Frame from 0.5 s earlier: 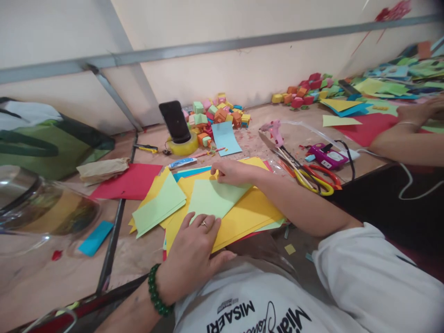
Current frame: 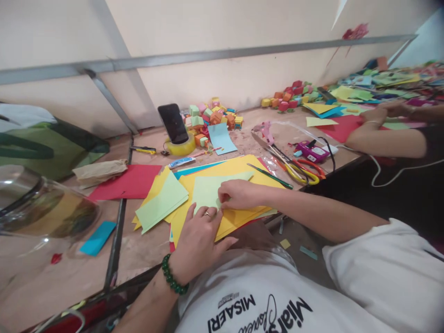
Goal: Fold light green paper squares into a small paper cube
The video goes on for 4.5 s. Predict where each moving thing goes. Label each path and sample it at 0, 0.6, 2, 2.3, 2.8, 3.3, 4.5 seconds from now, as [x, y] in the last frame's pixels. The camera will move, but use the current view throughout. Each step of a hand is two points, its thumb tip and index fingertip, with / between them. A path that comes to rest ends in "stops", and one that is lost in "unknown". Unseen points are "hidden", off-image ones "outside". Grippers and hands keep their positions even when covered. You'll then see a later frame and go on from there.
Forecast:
light green paper sheet: [210, 190] [217, 191] [215, 195] [213, 196] [200, 148] [207, 183] [209, 162]
left hand: [233, 236]/[225, 217] [228, 234]/[225, 216] [216, 243]/[218, 222] [214, 246]/[217, 224] [168, 147]/[159, 145] [184, 156]/[186, 155] [193, 161]/[192, 160]
right hand: [224, 207]/[224, 205] [250, 180]/[247, 179] [225, 178]/[225, 170] [219, 188]/[223, 178] [209, 147]/[216, 146] [208, 177]/[207, 169] [208, 156]/[208, 145]

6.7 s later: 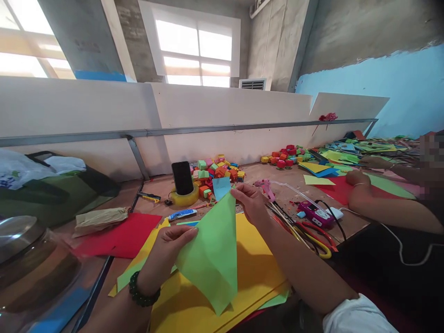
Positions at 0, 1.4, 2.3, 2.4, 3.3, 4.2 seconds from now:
light green paper sheet: [214, 252] [211, 254] [213, 258] [214, 260] [216, 266] [217, 282]
left hand: [201, 229]/[200, 236] [202, 231]/[196, 238] [202, 233]/[198, 237] [202, 233]/[199, 236] [202, 240]/[198, 242] [208, 255]/[225, 248]
right hand: [230, 192]/[233, 194] [223, 202]/[228, 188] [226, 199]/[228, 186] [227, 199]/[228, 186] [223, 209]/[222, 194] [222, 231]/[220, 212]

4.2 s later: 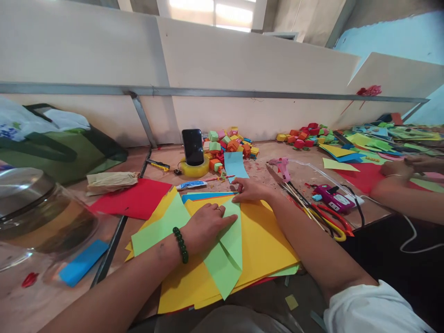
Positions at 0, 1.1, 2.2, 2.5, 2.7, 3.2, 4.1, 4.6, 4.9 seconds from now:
light green paper sheet: [225, 248] [225, 251] [219, 248] [215, 249] [215, 250] stops
left hand: [218, 225]/[234, 220] [221, 225]/[240, 222] [219, 220]/[239, 226] [216, 222]/[237, 230] [218, 223]/[238, 224] [223, 224]/[236, 224] [223, 224]/[236, 223] [224, 223]/[235, 224] [228, 226]/[235, 225]
right hand: [232, 204]/[230, 186] [235, 198]/[233, 182] [237, 193]/[235, 190] [243, 196]/[243, 192] [245, 204]/[243, 195] [242, 208]/[240, 192] [242, 193]/[241, 186] [241, 195]/[240, 186] [237, 208]/[235, 188]

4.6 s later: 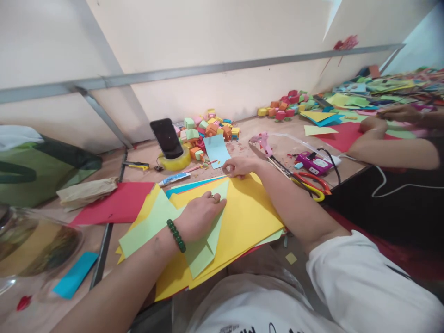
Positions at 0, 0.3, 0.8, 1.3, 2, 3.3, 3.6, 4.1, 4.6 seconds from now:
light green paper sheet: [205, 238] [205, 236] [201, 215] [198, 219] [201, 221] [201, 224] [191, 208] [240, 219] [233, 202]
left hand: [209, 209]/[221, 207] [214, 210]/[222, 207] [203, 265]/[218, 253] [201, 275]/[219, 248] [199, 284]/[220, 256] [199, 288]/[220, 256] [178, 248]/[159, 222] [213, 242]/[221, 235] [203, 225]/[211, 228]
right hand: [224, 178]/[223, 170] [222, 192]/[219, 172] [223, 192]/[220, 174] [220, 233]/[220, 224] [221, 203]/[222, 197] [203, 211]/[200, 196] [209, 189]/[212, 180] [264, 223]/[243, 218] [259, 214]/[244, 216]

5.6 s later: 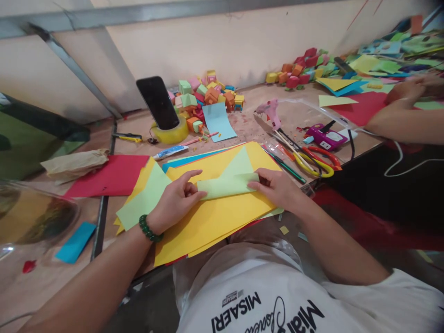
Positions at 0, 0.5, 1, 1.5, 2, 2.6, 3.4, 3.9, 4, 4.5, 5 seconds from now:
left hand: [206, 191]/[202, 173] [205, 190]/[202, 173] [205, 189]/[203, 173] [204, 194]/[208, 174] [211, 199]/[220, 196] [212, 204]/[219, 198] [193, 212]/[206, 209] [192, 211]/[206, 206] [192, 211]/[206, 206] [206, 204]/[220, 198] [210, 206]/[216, 201]
right hand: [249, 184]/[263, 188] [252, 183]/[248, 169] [253, 184]/[248, 165] [253, 185]/[248, 164] [242, 196]/[233, 195] [249, 201]/[248, 201] [258, 193]/[250, 201] [256, 200]/[252, 202] [271, 196]/[265, 199] [248, 201]/[240, 201] [280, 188]/[265, 186]

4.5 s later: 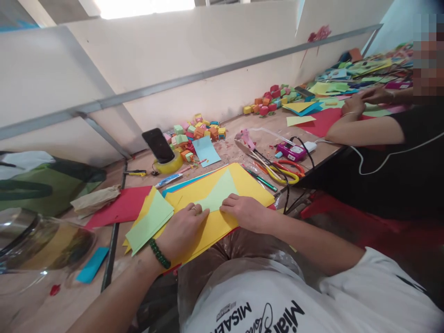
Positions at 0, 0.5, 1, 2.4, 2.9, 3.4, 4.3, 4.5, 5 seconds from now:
light green paper sheet: [219, 193] [218, 194] [219, 184] [212, 198] [219, 194] [215, 194] [226, 199] stops
green pen: [263, 180] [263, 180] [263, 180] [263, 180] [258, 175] [271, 170] [258, 204] stops
left hand: [196, 219]/[207, 212] [199, 220]/[205, 215] [204, 204]/[212, 200] [208, 231]/[203, 224] [218, 216]/[213, 205] [218, 209]/[211, 201] [220, 209]/[229, 197] stops
right hand: [232, 212]/[225, 214] [253, 198]/[243, 198] [241, 191]/[235, 178] [233, 211]/[227, 213] [262, 183]/[264, 180] [276, 178]/[275, 177] [263, 204]/[262, 205] stops

